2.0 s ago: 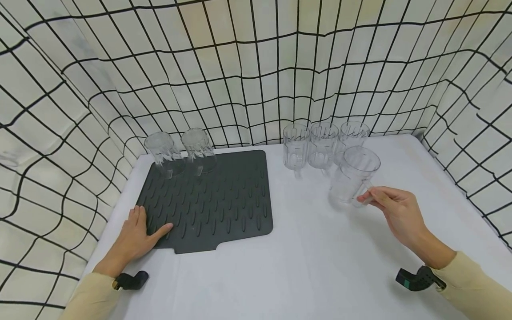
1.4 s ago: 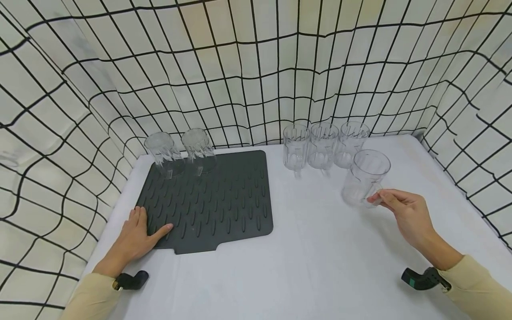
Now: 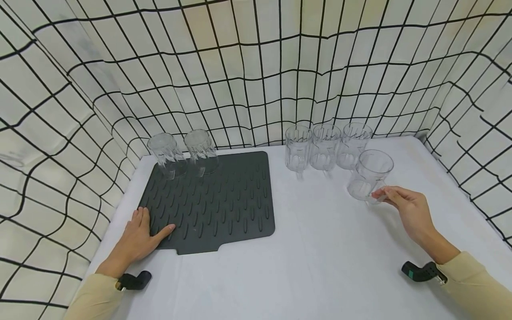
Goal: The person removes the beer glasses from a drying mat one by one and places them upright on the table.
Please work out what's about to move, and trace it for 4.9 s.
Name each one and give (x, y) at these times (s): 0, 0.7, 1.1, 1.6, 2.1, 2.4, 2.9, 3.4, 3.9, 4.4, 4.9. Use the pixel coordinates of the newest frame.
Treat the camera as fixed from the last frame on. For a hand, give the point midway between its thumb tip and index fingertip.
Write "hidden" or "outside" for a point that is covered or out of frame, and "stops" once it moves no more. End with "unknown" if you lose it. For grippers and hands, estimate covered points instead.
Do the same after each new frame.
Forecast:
right hand: (368, 191) (386, 163) (346, 154) (299, 154) (259, 156) (238, 158) (215, 161) (198, 166) (192, 166) (185, 165) (183, 167)

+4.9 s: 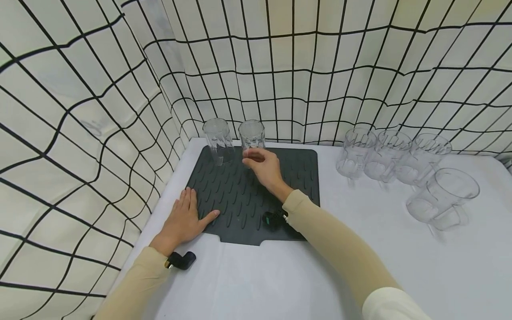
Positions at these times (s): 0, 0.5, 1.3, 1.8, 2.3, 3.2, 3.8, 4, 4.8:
clear glass beer mug: (253, 140) (253, 140) (253, 143) (256, 146) (266, 152) (288, 160) (308, 166) (314, 169) (322, 167)
right hand: (234, 157) (236, 156) (240, 159) (246, 164) (257, 171) (282, 181) (301, 188) (308, 190) (322, 188)

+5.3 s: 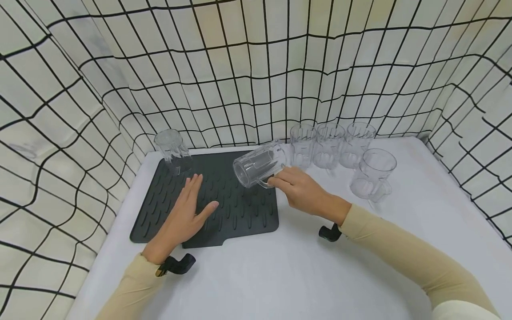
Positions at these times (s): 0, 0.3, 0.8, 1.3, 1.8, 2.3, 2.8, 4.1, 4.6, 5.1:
left hand: (200, 189) (209, 185) (220, 182) (229, 182) (233, 183) (232, 184) (229, 180) (233, 179) stops
right hand: (267, 182) (264, 186) (261, 190) (260, 195) (259, 195) (259, 195) (263, 189) (269, 185) (269, 183) (272, 180)

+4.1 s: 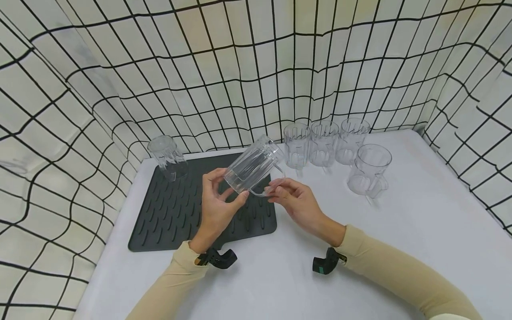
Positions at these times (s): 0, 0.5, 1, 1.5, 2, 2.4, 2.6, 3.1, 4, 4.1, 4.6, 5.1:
clear glass beer mug: (254, 165) (256, 166) (255, 167) (254, 168) (256, 165) (263, 161) (268, 157) (281, 157) (306, 158) (309, 159) (318, 163) (326, 171)
left hand: (227, 182) (229, 183) (228, 185) (228, 184) (221, 184) (210, 188) (206, 195) (188, 207) (160, 217) (159, 218) (159, 221) unknown
right hand: (263, 187) (262, 185) (266, 181) (267, 181) (271, 178) (279, 173) (284, 171) (293, 170) (310, 178) (312, 180) (322, 187) (329, 194)

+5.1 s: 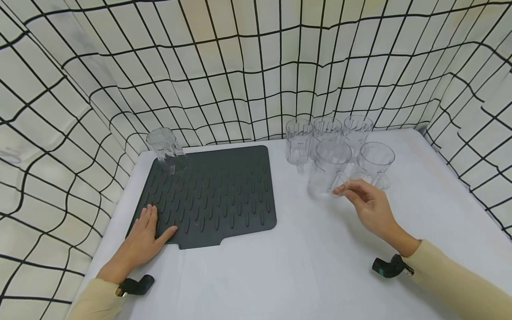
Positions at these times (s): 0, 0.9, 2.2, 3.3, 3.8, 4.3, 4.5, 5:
clear glass beer mug: (329, 169) (342, 169) stops
right hand: (331, 192) (341, 193) (336, 191) (345, 178) (313, 174) (275, 171) (260, 169) (227, 165)

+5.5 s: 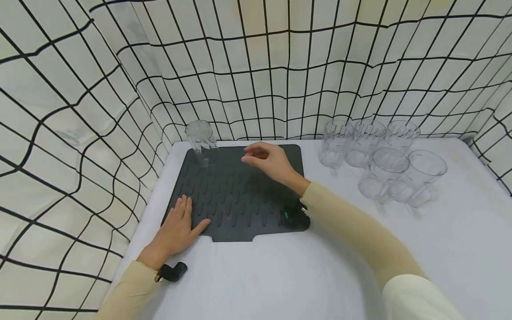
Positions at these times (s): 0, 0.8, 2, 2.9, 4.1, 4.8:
clear glass beer mug: (202, 143) (202, 143) (202, 142) (197, 141) (226, 143) (242, 151)
right hand: (235, 156) (199, 159) (190, 161) (191, 161) (226, 163) (246, 168)

